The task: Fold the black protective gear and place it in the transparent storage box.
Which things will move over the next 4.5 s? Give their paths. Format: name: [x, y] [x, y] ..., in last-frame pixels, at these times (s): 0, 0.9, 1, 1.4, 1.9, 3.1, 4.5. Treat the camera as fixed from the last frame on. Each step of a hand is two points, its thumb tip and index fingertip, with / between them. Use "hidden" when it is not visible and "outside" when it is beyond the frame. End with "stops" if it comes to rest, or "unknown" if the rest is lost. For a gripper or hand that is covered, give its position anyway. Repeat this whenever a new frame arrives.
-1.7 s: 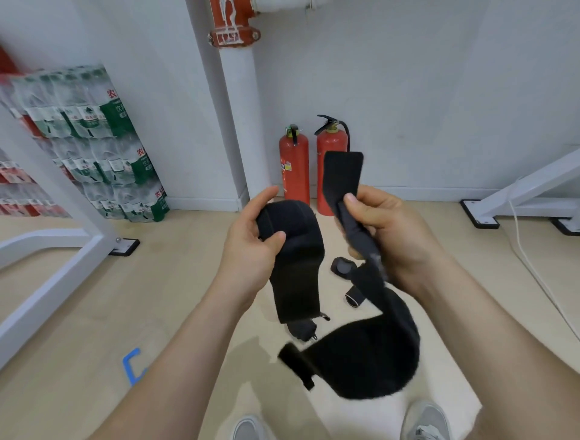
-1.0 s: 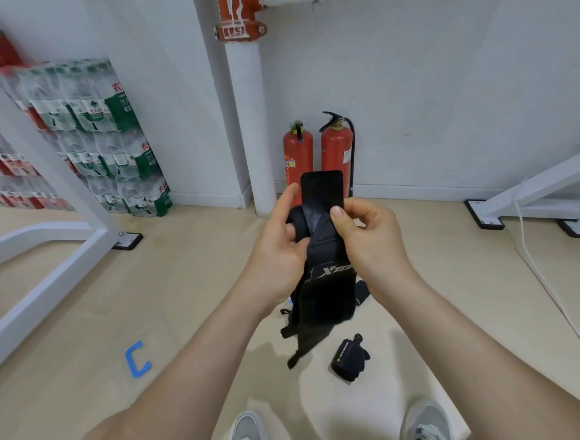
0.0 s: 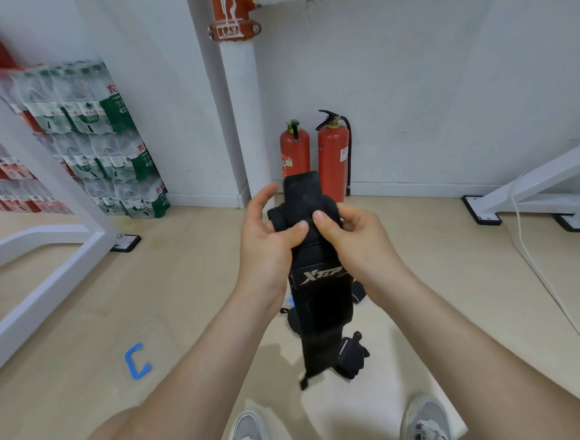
black wrist wrap: [313, 268] [312, 286] [313, 285] [280, 320] [333, 285] [293, 282] [295, 269]
black wrist wrap with white logo: [322, 281] [324, 308] [323, 308] [312, 334] [351, 322] [312, 324] [300, 306]
left hand: [304, 222]/[276, 185] [293, 211]/[293, 199] [285, 212]/[292, 199] [294, 227]/[300, 195] [251, 199]/[245, 162] [254, 202]/[253, 197] [288, 235]/[293, 237]
right hand: [313, 214]/[304, 218] [311, 202]/[321, 231] [308, 208]/[316, 225] [295, 270]/[288, 242] [325, 281]/[311, 273] [294, 265]/[284, 255] [306, 240]/[299, 241]

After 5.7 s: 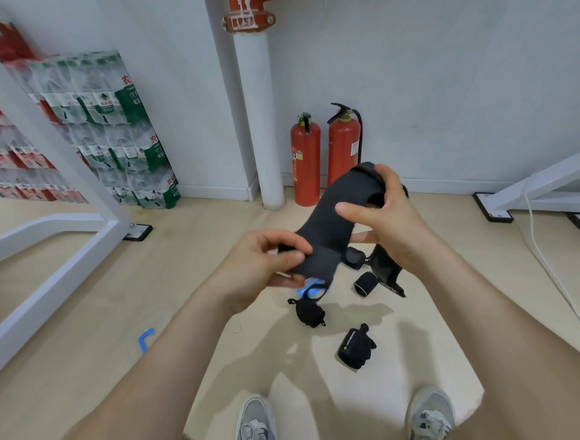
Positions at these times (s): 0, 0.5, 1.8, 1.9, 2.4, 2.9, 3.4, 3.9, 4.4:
black wrist wrap: [335, 222] [319, 229] [318, 220] [319, 218] [328, 220] [323, 216] [326, 219] [321, 211] [327, 214]
black wrist wrap with white logo: [379, 254] [325, 287] [328, 278] [334, 273] [356, 270] [343, 274] [354, 271] [345, 279] [350, 271]
left hand: [300, 261]/[311, 258] [304, 258]/[314, 234] [308, 240]/[310, 229] [305, 232]/[304, 225] [323, 245]/[321, 221] [310, 228]/[305, 220] [326, 241]/[319, 220] [312, 232]/[301, 230] [329, 227]/[324, 218]
right hand: [335, 206]/[368, 163] [315, 230]/[331, 191] [317, 243]/[323, 191] [311, 242]/[324, 188] [330, 234]/[335, 190] [321, 228]/[336, 182] [331, 226]/[334, 192] [314, 242]/[328, 186] [329, 221]/[341, 187]

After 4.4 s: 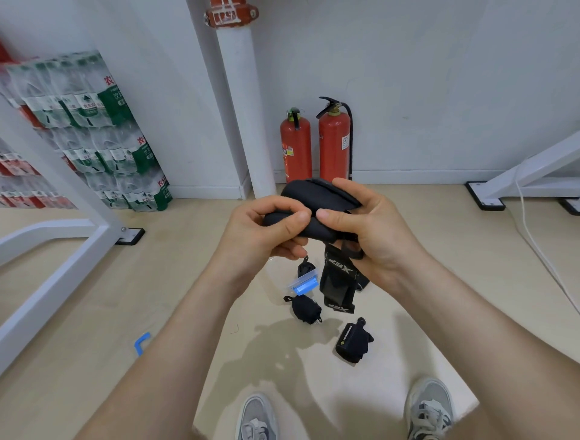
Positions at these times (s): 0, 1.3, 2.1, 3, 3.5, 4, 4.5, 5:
black wrist wrap: [313, 210] [313, 205] [324, 199] [318, 214] [313, 216] [309, 222] [304, 238] [315, 223]
black wrist wrap with white logo: [338, 268] [346, 273] [350, 264] [343, 268] [316, 263] [335, 278] [318, 277] [294, 270]
left hand: [314, 224]/[308, 215] [328, 230]/[293, 188] [324, 232]/[308, 173] [310, 207]/[297, 214] [309, 207]/[291, 215] [317, 207]/[292, 214] [298, 218]/[296, 213] [306, 250]/[312, 213]
right hand: [315, 217]/[328, 183] [317, 219]/[326, 191] [328, 211]/[335, 183] [308, 234]/[320, 180] [321, 216]/[313, 187] [310, 225]/[308, 193] [313, 231]/[300, 200] [334, 214]/[317, 195]

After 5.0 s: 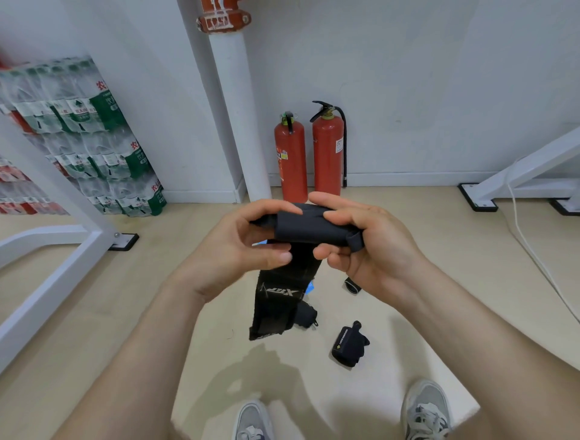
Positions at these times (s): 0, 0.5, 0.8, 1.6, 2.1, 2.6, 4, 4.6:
black wrist wrap: [306, 229] [305, 222] [301, 223] [342, 239] [324, 259] [319, 237] [316, 252] [314, 250]
black wrist wrap with white logo: [285, 277] [309, 272] [313, 280] [330, 276] [312, 305] [328, 274] [323, 293] [315, 291]
left hand: [297, 256]/[303, 219] [300, 207]/[295, 219] [286, 204]/[278, 208] [317, 220]/[303, 185] [319, 231]/[321, 213] [293, 207]/[291, 190] [313, 216]/[307, 191] [309, 234]/[309, 196]
right hand: [325, 220]/[308, 200] [293, 240]/[294, 216] [288, 244]/[292, 219] [338, 218]/[321, 202] [327, 230]/[324, 212] [326, 209]/[310, 213] [315, 200]/[308, 205] [327, 196]/[305, 215]

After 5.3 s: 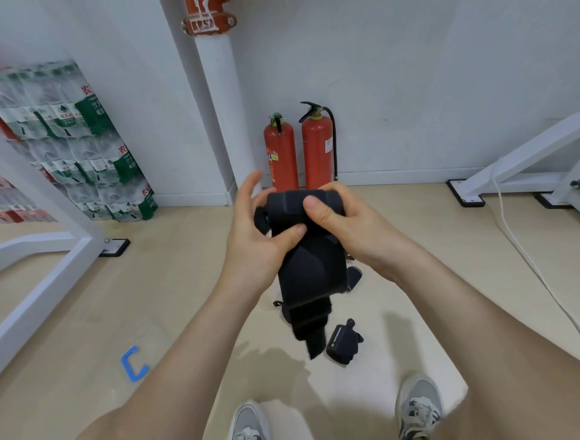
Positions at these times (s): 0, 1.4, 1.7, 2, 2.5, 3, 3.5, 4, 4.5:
black wrist wrap: [306, 236] [313, 223] [328, 227] [320, 238] [316, 232] [316, 229] [345, 219] [348, 218] [336, 221]
black wrist wrap with white logo: [310, 268] [315, 225] [332, 236] [322, 242] [318, 237] [305, 253] [327, 265] [330, 264] [310, 268]
left hand: [301, 227]/[273, 183] [309, 250]/[315, 196] [322, 248]/[320, 189] [336, 284]/[328, 203] [328, 266]/[307, 196] [311, 250]/[300, 213] [322, 264]/[316, 272] [319, 273]/[314, 288] [296, 271]/[287, 303]
right hand: [308, 195]/[309, 202] [314, 202]/[310, 209] [327, 233]/[327, 196] [329, 243]/[314, 213] [298, 224]/[312, 206] [313, 225]/[310, 219] [349, 195]/[353, 199] [360, 193]/[363, 197] [353, 196]/[351, 197]

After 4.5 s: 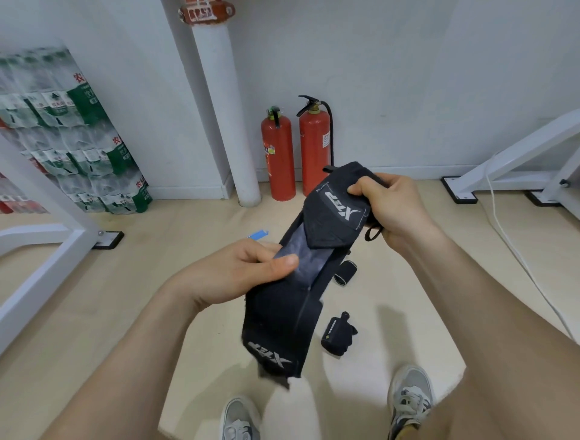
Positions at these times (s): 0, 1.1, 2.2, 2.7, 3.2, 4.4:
black wrist wrap: [335, 213] [328, 208] [325, 210] [311, 227] [316, 239] [302, 238]
black wrist wrap with white logo: [310, 259] [333, 232] [319, 228] [305, 258] [321, 262] [303, 260]
left hand: [297, 261]/[287, 293] [309, 226]/[309, 205] [302, 215]/[307, 226] [293, 226]/[279, 188] [321, 263]/[329, 211] [311, 252]/[304, 218]
right hand: [352, 189]/[351, 190] [329, 198]/[323, 188] [332, 196]/[329, 180] [306, 217]/[308, 197] [293, 234]/[300, 217] [293, 224]/[292, 213]

